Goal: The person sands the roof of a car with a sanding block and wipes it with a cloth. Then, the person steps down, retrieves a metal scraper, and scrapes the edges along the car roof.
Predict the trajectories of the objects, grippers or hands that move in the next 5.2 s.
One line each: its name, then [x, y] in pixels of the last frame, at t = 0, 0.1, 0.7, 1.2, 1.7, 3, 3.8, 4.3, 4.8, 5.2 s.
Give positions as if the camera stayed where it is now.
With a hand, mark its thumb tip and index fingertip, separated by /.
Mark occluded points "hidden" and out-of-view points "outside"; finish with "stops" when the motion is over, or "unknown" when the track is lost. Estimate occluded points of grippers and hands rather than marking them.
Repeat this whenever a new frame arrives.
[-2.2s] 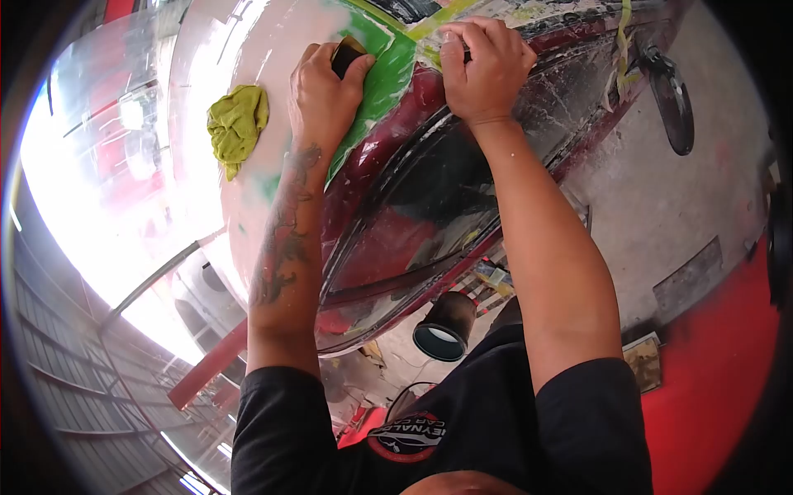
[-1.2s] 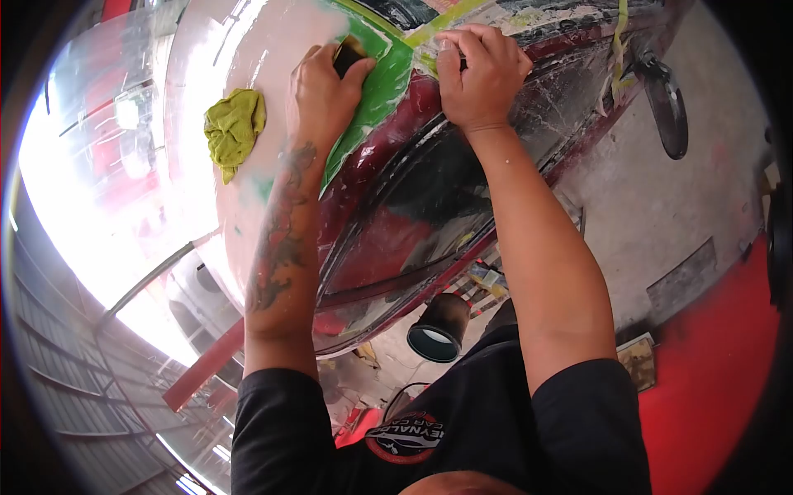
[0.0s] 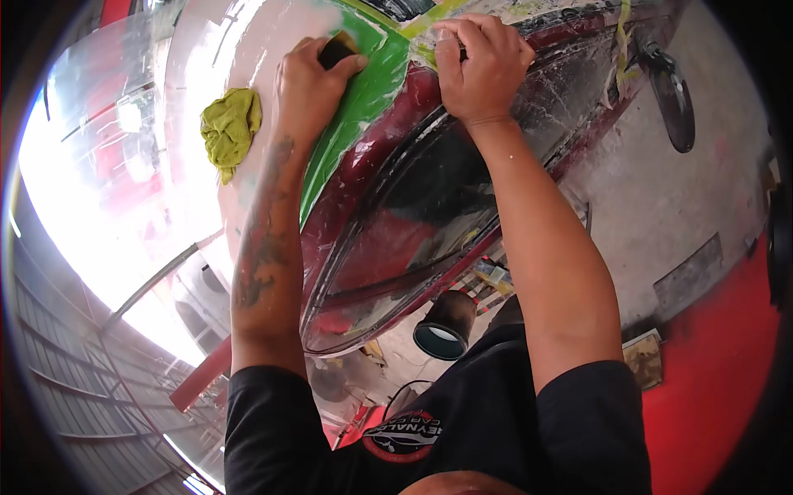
black and yellow sanding block: [337, 52] [336, 55] [338, 62] [324, 73] [341, 47] [302, 100] [273, 207] [290, 176] [289, 188] [302, 146]
left hand: [359, 62]/[334, 56] [360, 65]/[334, 58] [363, 60]/[342, 54] [352, 75]/[328, 68] [368, 46]/[346, 41] [328, 105]/[311, 99] [291, 199]/[282, 193] [301, 170]/[292, 168] [301, 178]/[294, 176] [364, 50]/[347, 42]

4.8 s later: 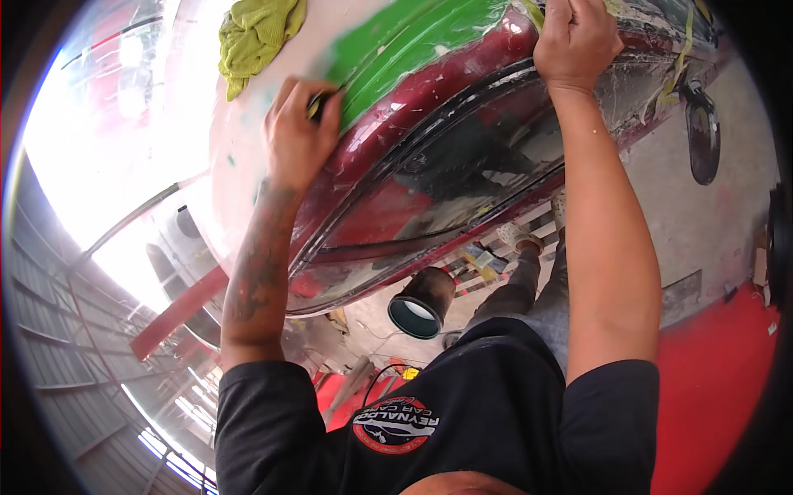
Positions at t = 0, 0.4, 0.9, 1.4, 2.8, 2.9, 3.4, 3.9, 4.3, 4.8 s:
black and yellow sanding block: [318, 105] [356, 56] outside outside [405, 1] [364, 39] [292, 156] [288, 173] [292, 166] hidden
left hand: [337, 97]/[329, 93] outside outside outside [266, 240]/[253, 229] [264, 244]/[256, 237] [270, 244]/[264, 241] [269, 249]/[260, 249] [272, 263]/[263, 263] [384, 311]/[377, 310]
right hand: outside outside outside outside [395, 21]/outside [355, 61]/[358, 34] [292, 158]/[284, 147] [286, 173]/[278, 167] [291, 167]/[282, 162] [255, 249]/[253, 239]

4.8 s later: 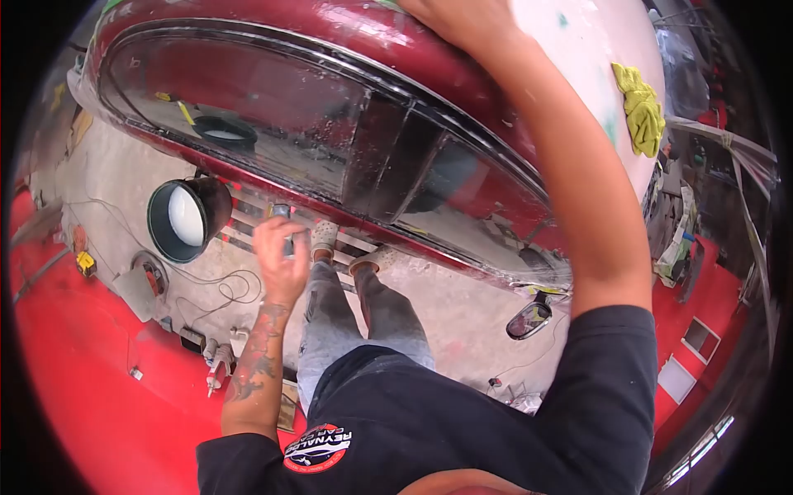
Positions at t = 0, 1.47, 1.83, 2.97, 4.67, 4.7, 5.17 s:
black and yellow sanding block: hidden hidden hidden outside hidden hidden [475, 18]
left hand: [296, 235]/[295, 225] [227, 206]/[224, 192] [212, 251]/[208, 241] [193, 317]/[189, 311] unknown

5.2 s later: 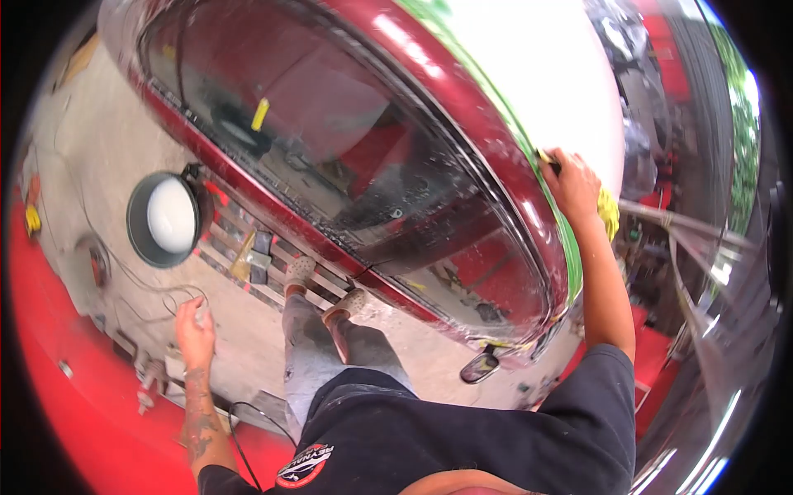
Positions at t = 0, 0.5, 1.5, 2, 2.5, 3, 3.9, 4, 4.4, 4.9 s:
black and yellow sanding block: [549, 162] [487, 407] [537, 356] [577, 300] [568, 301] [583, 286] [577, 291] [575, 293] [581, 287] [601, 248]
yellow-green cloth: [608, 210] [608, 210] [603, 268] [580, 214] [580, 211] [581, 213] [579, 212] stops
left hand: [206, 312]/[200, 297] [611, 266]/[635, 237] [614, 290]/[616, 283] [585, 248]/[600, 240] [585, 245]/[600, 237] [585, 247]/[601, 237] [583, 247]/[599, 236] stops
right hand: [544, 159]/[554, 155] [483, 408]/[491, 401] [534, 359]/[535, 358] [570, 310]/[581, 299] [561, 307]/[575, 298] [572, 294]/[586, 289] [569, 296]/[584, 290] [568, 296]/[583, 290] [577, 289]/[588, 282] [593, 255]/[604, 249]

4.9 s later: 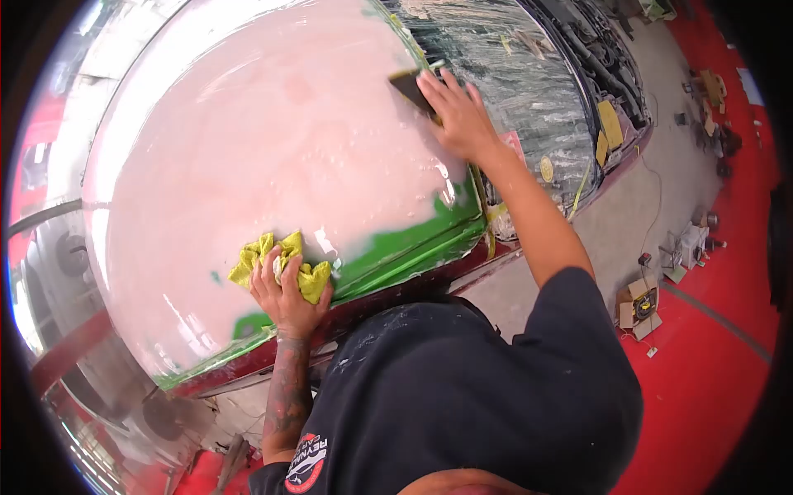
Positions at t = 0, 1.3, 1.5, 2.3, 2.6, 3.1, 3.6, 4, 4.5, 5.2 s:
black and yellow sanding block: [416, 92] outside [382, 41] [432, 131] [392, 243] [363, 263] stops
yellow-green cloth: [280, 265] [278, 266] [277, 265] [283, 264] [299, 251] [304, 229] [301, 228] stops
left hand: [321, 276]/[297, 255] [326, 279]/[301, 260] [326, 279]/[302, 260] [325, 277]/[301, 257] [330, 276]/[314, 241] [332, 274]/[344, 246] stops
right hand: [423, 123]/[424, 81] [344, 5]/outside [385, 54]/[382, 22] [439, 161]/[437, 116] [406, 269]/[400, 230] [483, 204]/[489, 193] [479, 199]/[486, 199] [477, 185]/[483, 184] [479, 182]/[483, 179] [479, 188]/[485, 189]

